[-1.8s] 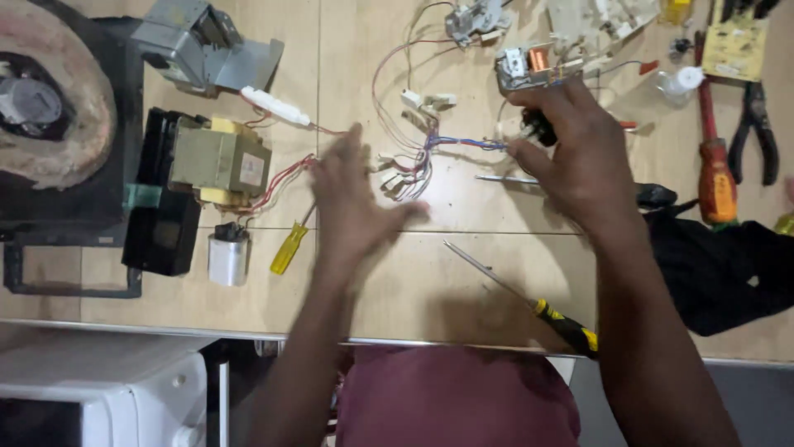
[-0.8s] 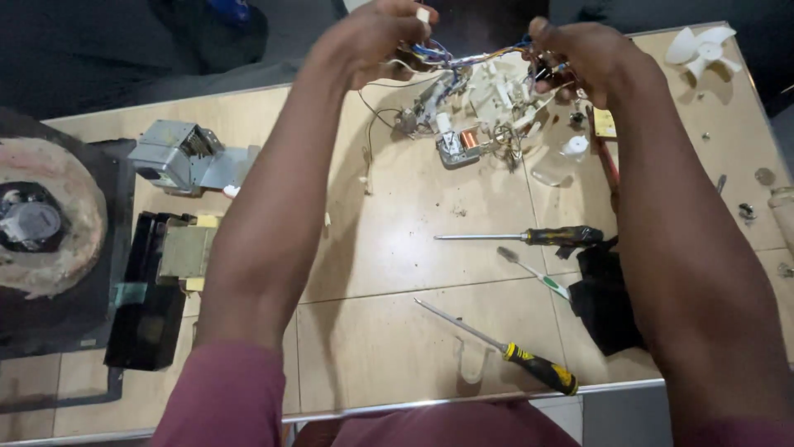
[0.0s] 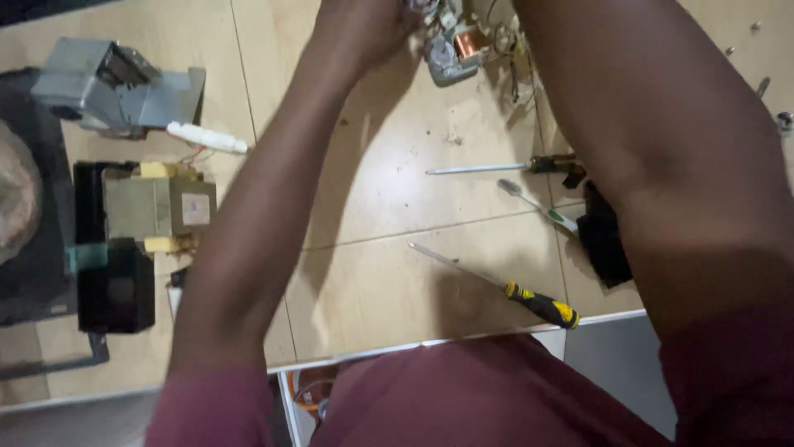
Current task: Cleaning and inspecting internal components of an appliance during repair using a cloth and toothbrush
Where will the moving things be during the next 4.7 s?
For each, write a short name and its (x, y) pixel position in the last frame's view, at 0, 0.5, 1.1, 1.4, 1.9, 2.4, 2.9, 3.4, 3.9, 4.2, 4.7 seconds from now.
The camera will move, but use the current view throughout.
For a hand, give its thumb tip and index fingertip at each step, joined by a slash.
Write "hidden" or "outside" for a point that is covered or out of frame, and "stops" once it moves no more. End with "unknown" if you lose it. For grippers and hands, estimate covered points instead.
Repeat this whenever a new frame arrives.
multicolored wiring harness: (428, 7) (480, 0) outside stops
clear bottle with white cap: (598, 77) (598, 77) (598, 77) (626, 96) (611, 248) (572, 257) stops
green and white toothbrush: (541, 207) (541, 207) (541, 207) (541, 207) (541, 207) (574, 225) (505, 198) (448, 191) outside (693, 238) hidden
black cloth: (604, 242) (604, 242) (604, 242) (604, 242) (604, 242) (604, 242) outside outside outside (649, 289) (606, 301)
left hand: (417, 30)/(403, 13) (388, 54)/outside (477, 59)/(459, 36) (486, 93)/(471, 51) (478, 163)/(455, 114) (544, 219)/(550, 211) (450, 216)/(446, 203) (413, 221)/(413, 215) (724, 376)/(723, 360) (527, 318)/(525, 281) (313, 310)/(294, 295)

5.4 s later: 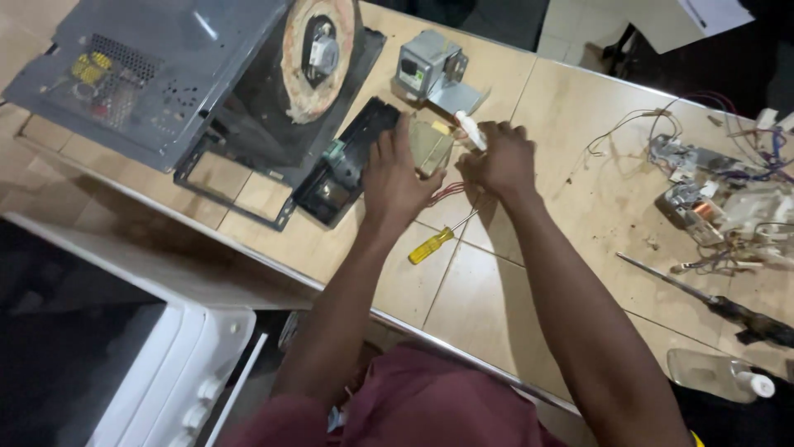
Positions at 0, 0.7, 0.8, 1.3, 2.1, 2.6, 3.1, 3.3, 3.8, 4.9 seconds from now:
gray-green transformer: (429, 144) (448, 167) (449, 169) (449, 117) (490, 117) (585, 195) (548, 230) (542, 234) (526, 229) (531, 236)
silver capacitor: hidden hidden hidden (403, 230) (438, 250) (518, 321) (570, 335) (580, 329) (570, 317) (600, 325)
white fuse holder with red wire: (471, 130) (504, 178) (507, 183) (540, 130) (641, 146) (673, 206) (597, 221) stops
screwdriver with translucent yellow handle: (444, 236) (444, 236) (444, 236) (450, 238) (429, 209) (416, 192) stops
left hand: (441, 178)/(404, 114) (464, 197)/(440, 120) (464, 200)/(441, 121) (473, 142)/(423, 69) (523, 134)/(435, 20) (621, 235)/(576, 145) (588, 259)/(548, 200) (579, 262)/(541, 209) (569, 261)/(545, 210) (627, 364)/(643, 306)
right hand: (470, 160)/(482, 129) (512, 204)/(513, 191) (517, 207)/(526, 187) (481, 267)/(488, 235) (461, 283)/(471, 220) (515, 337)/(578, 291) (569, 353)/(636, 318) (581, 353)/(634, 309) (583, 344)/(620, 307) outside

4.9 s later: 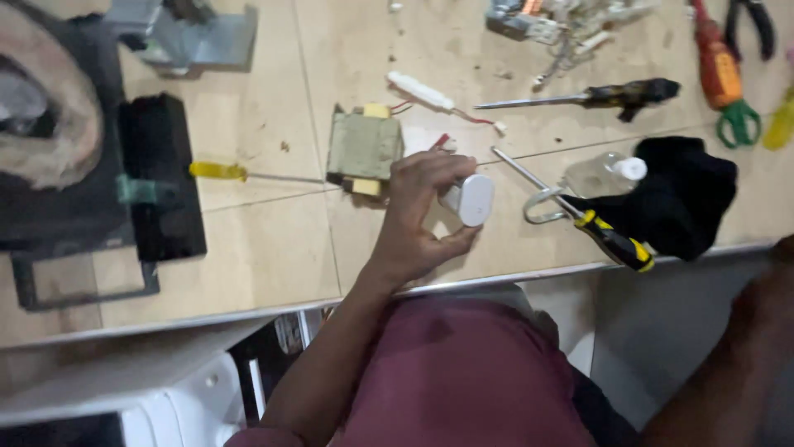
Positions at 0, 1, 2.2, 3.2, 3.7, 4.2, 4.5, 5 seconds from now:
green and white toothbrush: hidden (497, 238) (463, 216) (747, 186) stops
silver capacitor: (469, 199) (435, 232) (417, 227) (427, 225) (435, 217) (415, 234) (398, 232) (411, 234)
pink toothbrush: hidden hidden hidden outside outside (470, 225) (446, 233) (458, 207)
left hand: (487, 234)/(470, 169) (444, 247)/(435, 225) (421, 240)/(412, 207) (457, 229)/(414, 212) (471, 217)/(443, 226) (448, 241)/(406, 212) (430, 240)/(388, 207) (434, 246)/(393, 205)
right hand: (675, 226)/(714, 201) (497, 252)/(482, 255) (490, 224)/(483, 217) outside outside (512, 229)/(504, 222) (471, 241)/(473, 239) (494, 228)/(502, 228)

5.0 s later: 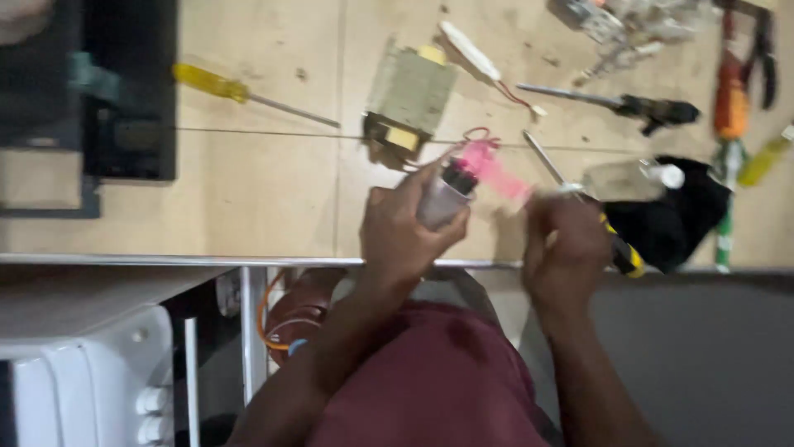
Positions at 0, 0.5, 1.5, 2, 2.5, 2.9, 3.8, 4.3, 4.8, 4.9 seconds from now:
silver capacitor: (447, 196) (433, 189) (434, 175) (433, 190) (434, 194) (457, 198) (439, 197) (448, 209) stops
pink toothbrush: (499, 178) (531, 158) (493, 186) (486, 228) (461, 208) (482, 216) (505, 239) (481, 219) (495, 225) (481, 235)
left hand: (467, 214)/(435, 160) (464, 214)/(438, 179) (429, 204)/(439, 150) (434, 218)/(430, 156) (437, 223)/(430, 172) (457, 219)/(444, 174) (441, 210)/(411, 163) (448, 217)/(427, 188) (454, 217)/(430, 188) (449, 218)/(430, 182)
right hand: (534, 205)/(540, 208) (534, 210)/(542, 207) (516, 226)/(521, 220) (513, 262)/(503, 231) (484, 265)/(473, 228) (491, 254)/(482, 217) (524, 288)/(518, 273) (550, 276)/(537, 228) (520, 280)/(509, 240) (514, 287)/(504, 251)

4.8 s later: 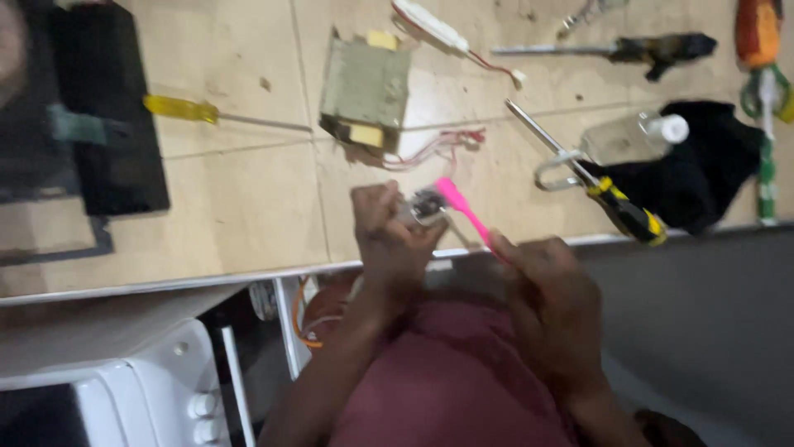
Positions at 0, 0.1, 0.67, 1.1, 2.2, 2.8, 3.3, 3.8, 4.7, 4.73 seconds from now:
silver capacitor: (422, 207) (425, 208) (418, 205) (423, 211) (410, 219) (409, 207) (436, 209) (447, 223) (445, 211) (444, 211)
pink toothbrush: (471, 220) (458, 233) (440, 241) (458, 221) (486, 209) (510, 201) (460, 204) (476, 230) (507, 186) (495, 197)
left hand: (438, 213)/(395, 191) (434, 215)/(396, 185) (442, 213)/(404, 177) (452, 229)/(416, 172) (389, 208)/(426, 183) (381, 201)/(420, 172) (409, 191)/(429, 175) (412, 183)/(449, 190) (426, 178)/(424, 176) (427, 178)/(424, 176)
right hand: (505, 275)/(487, 234) (500, 283)/(483, 247) (500, 294)/(491, 289) (529, 237)/(521, 227) (527, 252)/(509, 226) (533, 256)/(522, 232) (515, 254)/(490, 226) (544, 249)/(516, 234) (569, 221)/(546, 191) (562, 231)/(536, 200)

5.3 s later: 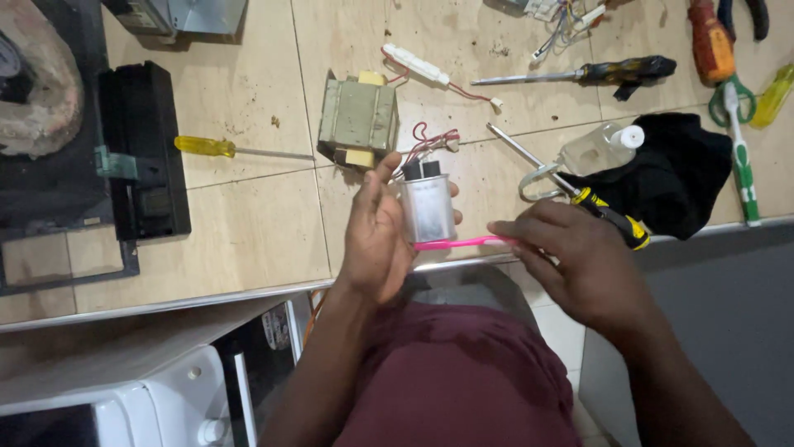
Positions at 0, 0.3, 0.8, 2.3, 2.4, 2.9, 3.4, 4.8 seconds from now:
silver capacitor: (428, 205) (436, 203) (427, 223) (398, 217) (398, 218) (389, 222) (382, 221) (399, 206)
pink toothbrush: (465, 242) (448, 227) (504, 183) (432, 212) (408, 207) (446, 195) (449, 195) (467, 182)
left hand: (376, 176)/(407, 162) (396, 183)/(420, 164) (413, 222)/(406, 176) (370, 216)/(407, 205) (368, 212)/(403, 201) (366, 189)/(402, 185) (358, 196)/(411, 174) (372, 196)/(413, 175)
right hand: (510, 259)/(485, 234) (500, 254)/(479, 228) (553, 217)/(526, 190) (477, 233)/(465, 208) (466, 225)/(453, 201) (497, 208)/(474, 197) (496, 210)/(476, 192) (522, 215)/(496, 191)

